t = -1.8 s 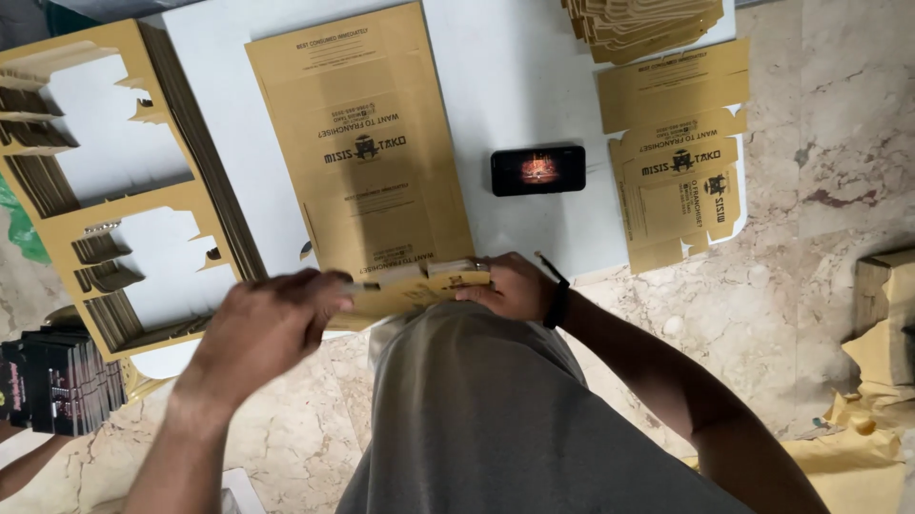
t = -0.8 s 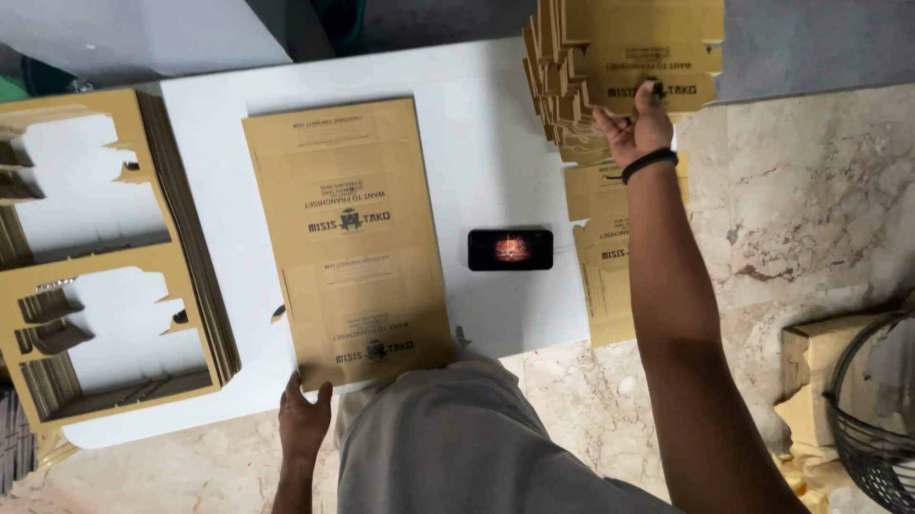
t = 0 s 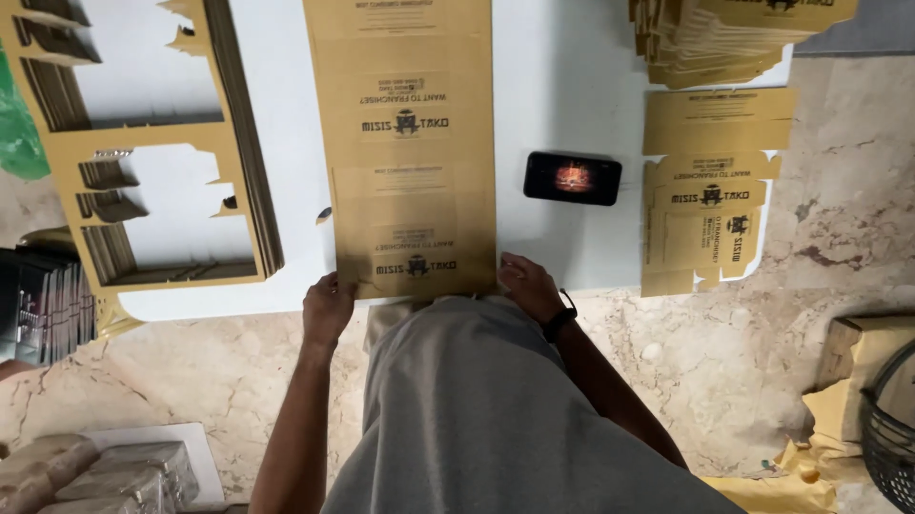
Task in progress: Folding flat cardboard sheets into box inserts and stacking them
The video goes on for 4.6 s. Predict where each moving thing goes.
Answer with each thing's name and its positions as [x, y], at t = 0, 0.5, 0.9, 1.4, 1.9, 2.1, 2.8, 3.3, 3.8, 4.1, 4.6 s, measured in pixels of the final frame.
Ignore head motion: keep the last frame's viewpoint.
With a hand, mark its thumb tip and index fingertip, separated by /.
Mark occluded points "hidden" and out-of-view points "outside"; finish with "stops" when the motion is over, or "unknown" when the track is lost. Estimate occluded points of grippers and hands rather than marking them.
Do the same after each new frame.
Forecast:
batch of printed tan cardboard sheets: [407, 150] [401, 148] [400, 147] [398, 143] [397, 134] [400, 140] [390, 74] [395, 99] [405, 152] stops
left hand: [352, 281]/[340, 274] [352, 263]/[344, 266] [358, 266]/[345, 266] [338, 257]/[341, 250] [303, 205]/[311, 212] [255, 162]/[296, 195] [352, 131]/[313, 118] [301, 155]/[301, 157] [339, 233]/[339, 220] [359, 240]/[349, 229] [357, 302]/[336, 243]
right hand: [497, 273]/[501, 257] [504, 259]/[508, 246] [497, 258]/[505, 251] [510, 257]/[508, 225] [502, 227]/[505, 183] [504, 188]/[511, 202] [484, 106]/[497, 116] [497, 137]/[497, 153] [489, 222]/[494, 197] [480, 249]/[499, 225] [479, 296]/[477, 250]

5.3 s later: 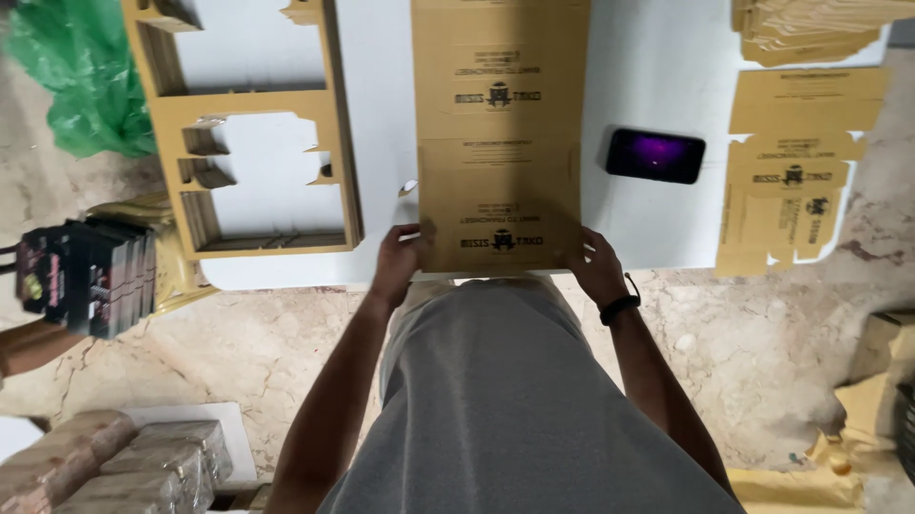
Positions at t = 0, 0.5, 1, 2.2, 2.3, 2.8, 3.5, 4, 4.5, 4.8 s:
left hand: [428, 241]/[422, 225] [460, 226]/[452, 219] [439, 282]/[419, 225] [442, 241]/[426, 237] [442, 228]/[428, 229] [428, 216]/[418, 214] [439, 216]/[421, 218] [438, 249]/[418, 250] [443, 230]/[420, 231] [443, 221]/[427, 226]
right hand: [556, 251]/[580, 227] [571, 243]/[584, 225] [557, 277]/[579, 223] [431, 188]/[444, 207] [439, 191]/[447, 214] [432, 219]/[453, 236] [445, 222]/[452, 241] [449, 246]/[468, 259] [455, 253]/[465, 260] [466, 255]/[472, 256]

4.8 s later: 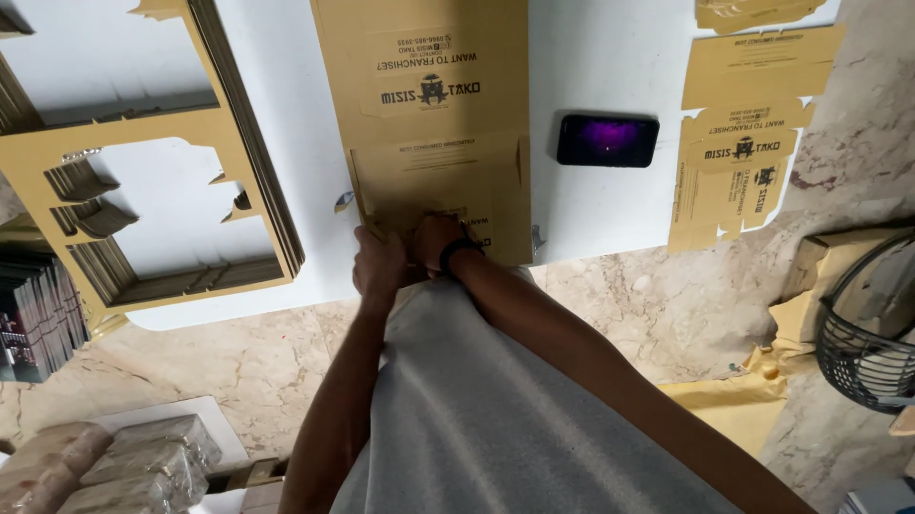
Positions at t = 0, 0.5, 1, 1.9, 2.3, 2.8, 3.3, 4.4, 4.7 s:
left hand: [391, 234]/[375, 239] [383, 230]/[379, 243] [398, 255]/[376, 236] [369, 213]/[355, 219] [385, 214]/[365, 221] [386, 222]/[359, 223] [376, 206]/[357, 227] [375, 218]/[363, 235] [377, 223]/[366, 235]
right hand: [421, 259]/[429, 260] [420, 252]/[424, 253] [420, 248]/[426, 250] [397, 257]/[419, 265] [385, 201]/[400, 225] [388, 232]/[414, 251] [384, 214]/[405, 229] [393, 217]/[401, 224] [396, 222]/[406, 230]

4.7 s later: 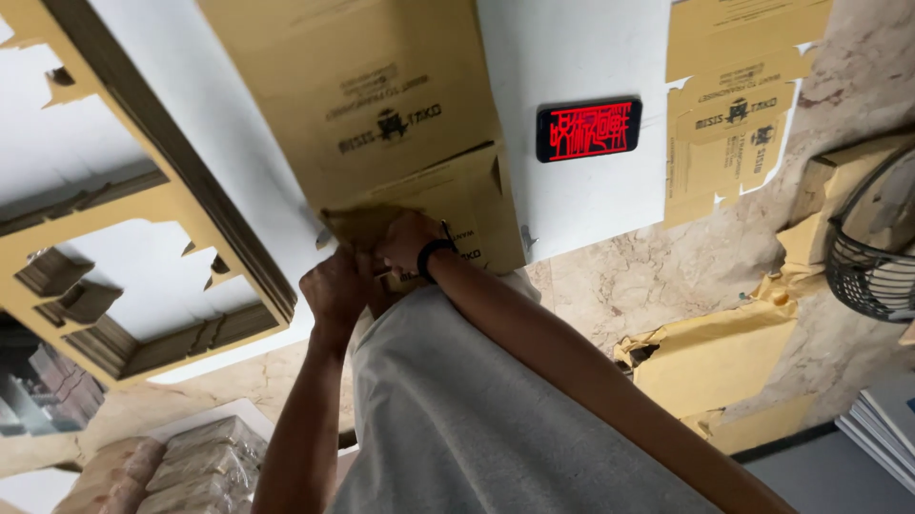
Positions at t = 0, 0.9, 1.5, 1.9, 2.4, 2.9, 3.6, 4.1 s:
left hand: [357, 257]/[348, 271] [361, 263]/[354, 270] [366, 257]/[346, 259] [357, 244]/[344, 251] [357, 253]/[344, 250] [354, 251]/[345, 258] [356, 236]/[350, 244] [405, 280]/[368, 274]
right hand: [375, 259]/[387, 265] [385, 251]/[394, 260] [378, 259]/[388, 264] [383, 259]/[388, 264] [390, 272]/[389, 258] [378, 253]/[386, 258] [384, 252]/[386, 245] [377, 258]/[391, 245]

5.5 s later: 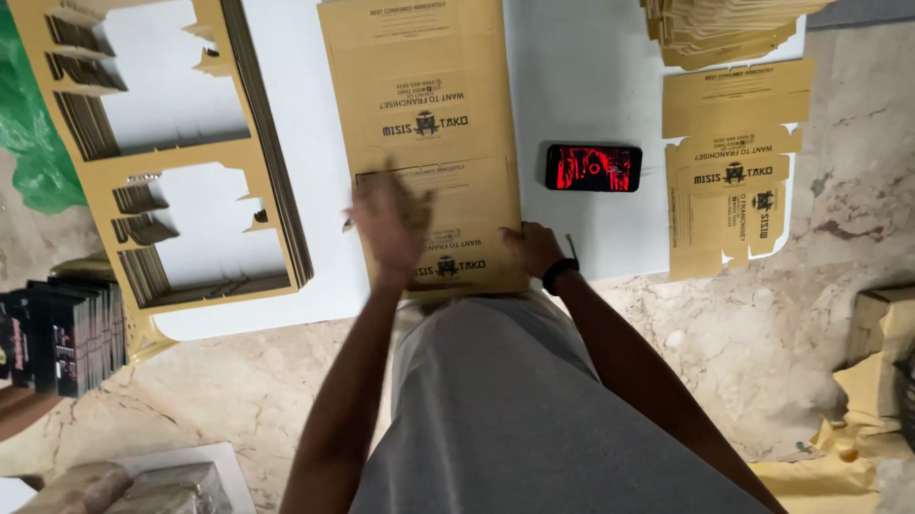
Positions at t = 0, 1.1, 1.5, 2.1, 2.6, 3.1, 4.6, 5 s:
left hand: [425, 187]/[384, 159] [495, 220]/[447, 173] [495, 222]/[447, 174] [495, 259]/[466, 188] [495, 255]/[471, 186] [491, 251]/[473, 186] [509, 244]/[455, 177] [494, 230]/[454, 175]
right hand: [499, 230]/[510, 239] [516, 239]/[521, 231] [507, 242]/[517, 231] [490, 252]/[502, 257] [503, 254]/[500, 265] [499, 249]/[516, 259] [503, 225]/[522, 240] [501, 205]/[506, 223]

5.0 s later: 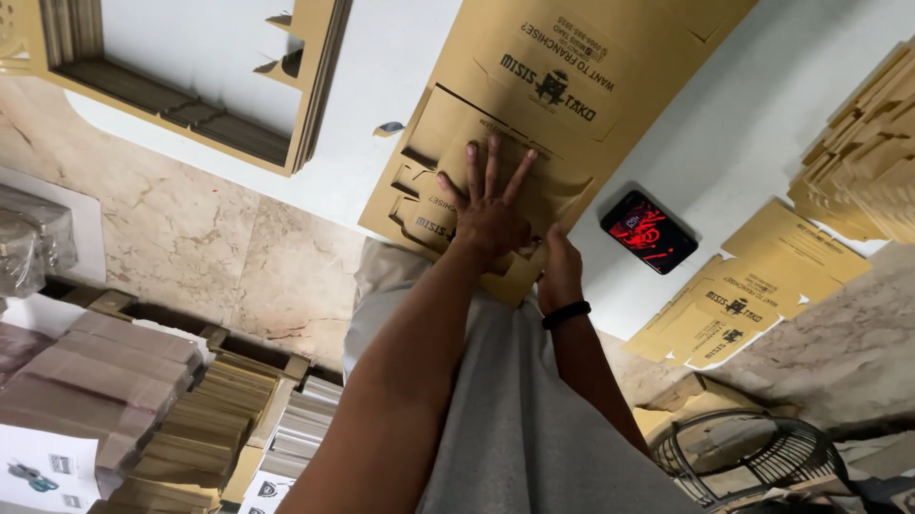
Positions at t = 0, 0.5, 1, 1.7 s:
batch of printed tan cardboard sheets: [535, 110] [541, 107] [539, 103] [547, 136]
left hand: [527, 232]/[531, 152] [528, 231]/[533, 151] [523, 233]/[536, 147] [475, 285]/[484, 279]
right hand: [554, 219]/[539, 227] [566, 220]/[554, 230] [568, 226]/[566, 231] [609, 272]/[632, 256]

